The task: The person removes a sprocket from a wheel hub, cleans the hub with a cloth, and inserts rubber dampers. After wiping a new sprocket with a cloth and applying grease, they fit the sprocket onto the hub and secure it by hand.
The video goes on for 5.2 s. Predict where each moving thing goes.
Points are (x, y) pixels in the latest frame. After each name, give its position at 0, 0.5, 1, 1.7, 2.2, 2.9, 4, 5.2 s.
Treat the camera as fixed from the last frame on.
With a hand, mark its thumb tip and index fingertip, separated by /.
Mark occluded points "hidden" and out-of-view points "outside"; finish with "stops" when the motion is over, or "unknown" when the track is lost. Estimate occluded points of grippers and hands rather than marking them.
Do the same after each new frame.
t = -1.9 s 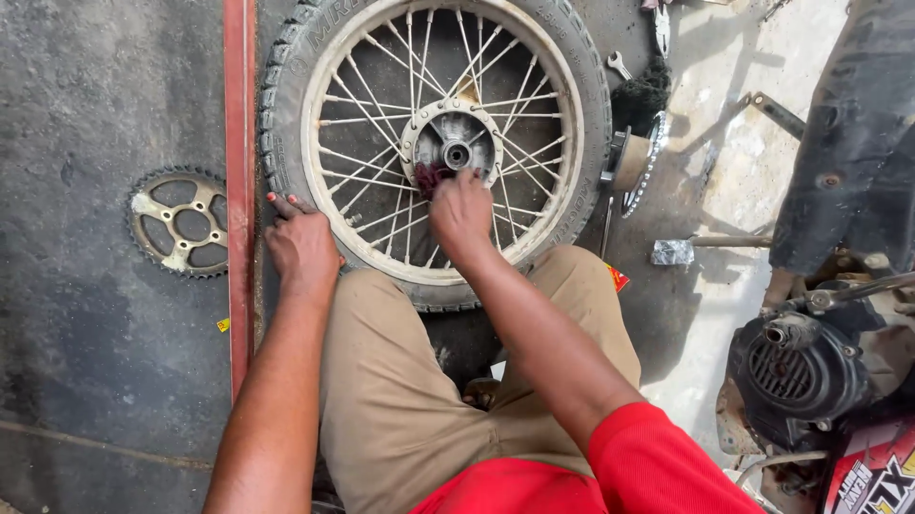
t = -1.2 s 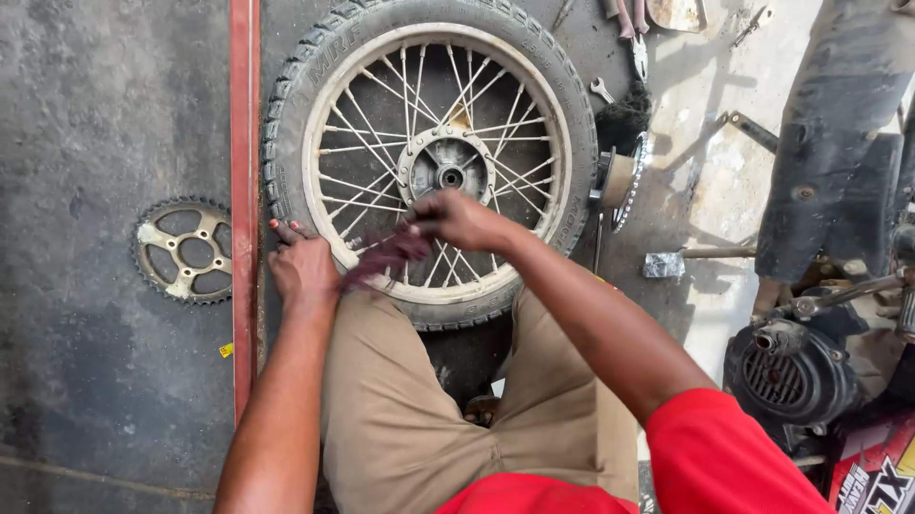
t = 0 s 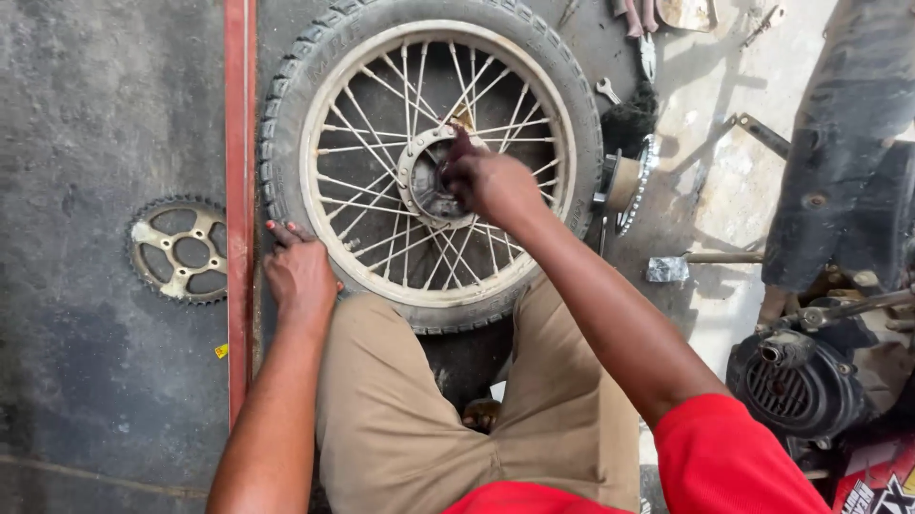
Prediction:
maroon rag: (457, 154) (445, 122) (480, 201) (449, 201) (449, 195) (416, 147) (436, 171) (461, 223)
right hand: (463, 183)/(456, 169) (468, 141)/(441, 123) (479, 170)/(477, 165) (452, 215)/(463, 202) (452, 208)/(448, 194) (432, 190)/(421, 164) (452, 181)/(447, 162) (469, 216)/(470, 217)

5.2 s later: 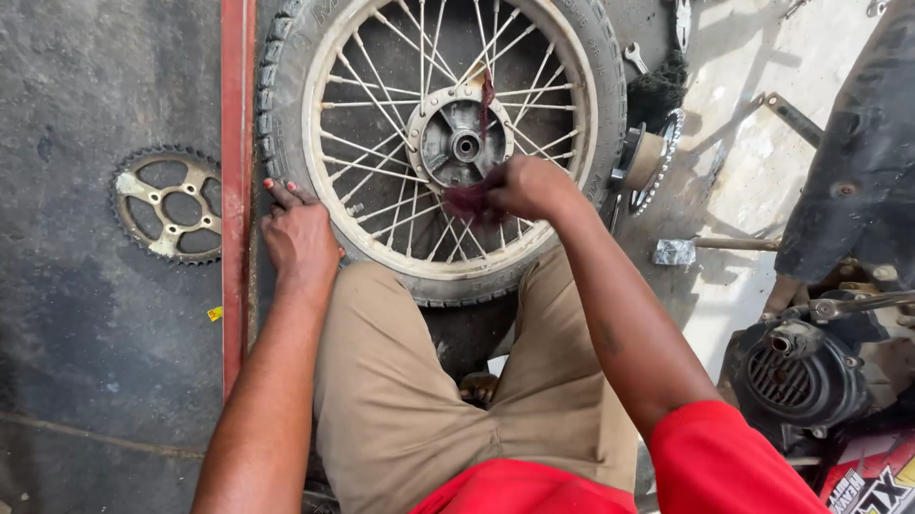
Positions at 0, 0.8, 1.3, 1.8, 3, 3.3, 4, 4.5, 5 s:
maroon rag: (475, 200) (499, 131) (441, 171) (431, 229) (480, 222) (474, 312) (585, 423) (623, 440) (443, 332)
black rubber damper ring: hidden hidden hidden hidden hidden hidden hidden outside (501, 211)
left hand: (339, 248)/(288, 178) (336, 245)/(287, 175) (335, 251)/(287, 182) (336, 252)/(288, 186) (338, 257)/(278, 185) (426, 283)/(386, 247) unknown
right hand: (483, 193)/(483, 195) (487, 178)/(490, 147) (448, 191)/(440, 172) (460, 197)/(430, 189) (501, 226)/(482, 213) (502, 320)/(490, 306) (560, 435)/(553, 402) (623, 470)/(612, 398) (530, 211)/(520, 192)

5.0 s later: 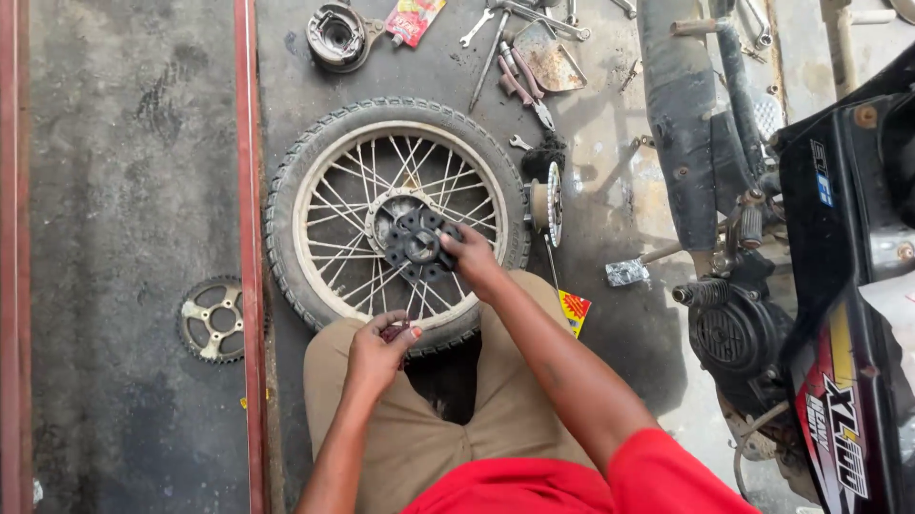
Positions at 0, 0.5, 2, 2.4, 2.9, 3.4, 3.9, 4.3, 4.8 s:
maroon rag: (392, 331) hidden hidden (448, 360) (503, 250) hidden hidden hidden hidden
black rubber damper ring: (423, 244) (399, 225) stops
left hand: (419, 331)/(408, 317) (453, 329)/(439, 346) (440, 325)/(438, 299) (422, 333)/(442, 321) (383, 264)/(364, 251) (377, 228)/(358, 212) (385, 233)/(368, 218) (378, 232)/(370, 225) (378, 217)/(370, 205)
right hand: (441, 238)/(436, 231) (479, 308)/(500, 258) outside (491, 436)/(490, 380) (498, 212)/(507, 181) (425, 223)/(433, 205) (399, 246)/(413, 196) (407, 243)/(416, 211) (397, 234)/(405, 199)

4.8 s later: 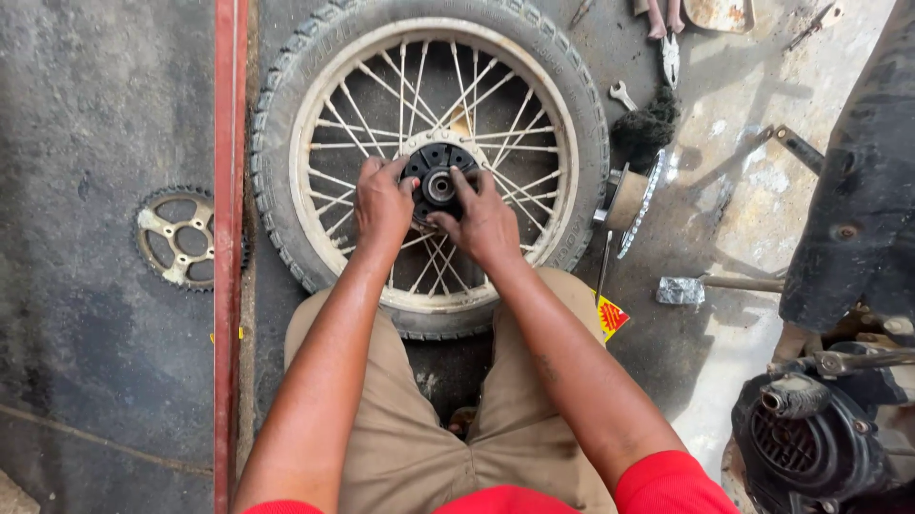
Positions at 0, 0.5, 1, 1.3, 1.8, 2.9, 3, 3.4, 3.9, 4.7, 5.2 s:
maroon rag: hidden hidden hidden hidden (460, 253) hidden hidden hidden hidden hidden (665, 215)
left hand: (412, 178)/(405, 157) (410, 158)/(408, 159) (417, 191)/(372, 155) (421, 197)/(363, 168) (416, 193)/(342, 152) (432, 214)/(404, 183) (426, 212)/(409, 181) (425, 183)/(369, 172) (417, 179)/(364, 170) (433, 205)/(361, 171) (396, 179)/(372, 164)
right hand: (434, 214)/(455, 166) (431, 206)/(460, 169) (463, 192)/(514, 186) (448, 199)/(480, 191) (450, 201)/(477, 194) (461, 188)/(472, 166) (466, 182)/(475, 170) (454, 172)/(468, 173) (455, 167)/(466, 174) (445, 201)/(472, 200) (739, 188)/(701, 192)

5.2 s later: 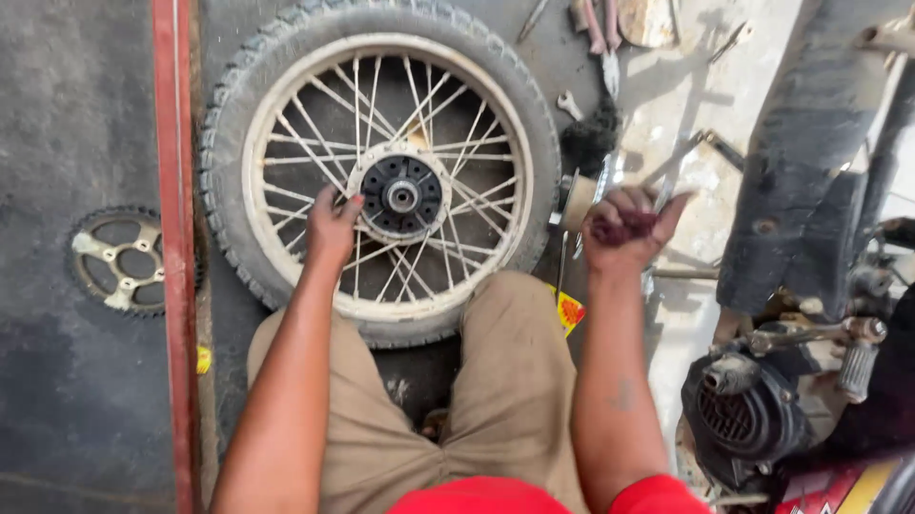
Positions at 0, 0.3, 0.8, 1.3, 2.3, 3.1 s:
maroon rag: (622, 226) (552, 230) (434, 236) hidden hidden hidden
left hand: (367, 198)/(342, 184) (393, 199)/(366, 183) (395, 197)/(347, 199) (398, 217)/(342, 191) (281, 307)/(204, 285) outside
right hand: (684, 200)/(652, 204) (443, 205)/(464, 219) (426, 192)/(444, 223) (416, 234)/(439, 199) outside/(856, 466) outside

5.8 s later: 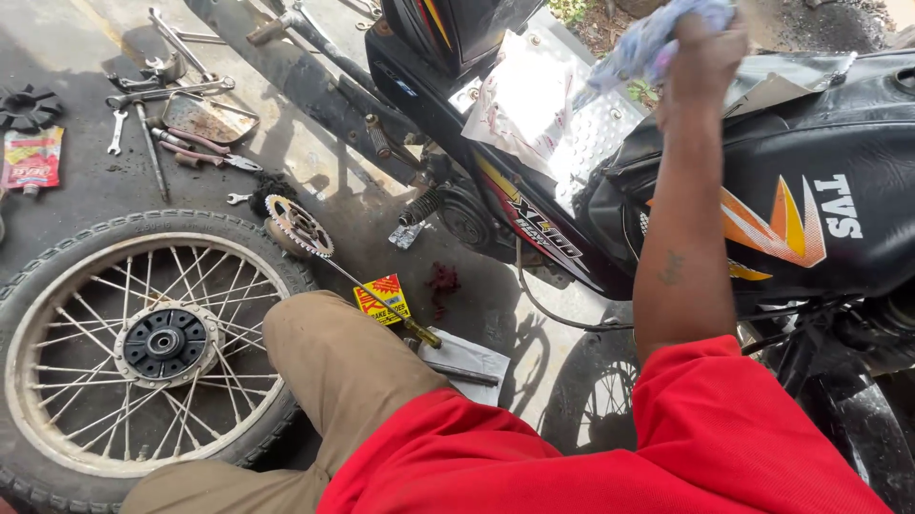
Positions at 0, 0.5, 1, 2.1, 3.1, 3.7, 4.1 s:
white and blue cloth: (655, 43) (576, 151) (619, 106) (219, 446) (194, 473) (188, 457) (180, 475)
silver sprocket on hub carrier: (297, 226) (297, 226) (297, 226) (297, 226) (307, 225) (251, 226) (156, 330)
right hand: (669, 23)/(688, 8) (563, 127)/(564, 130) (606, 91)/(607, 50) (312, 273)/(305, 257) (299, 211)/(307, 220) (254, 233)/(249, 210) (186, 349)/(124, 309)

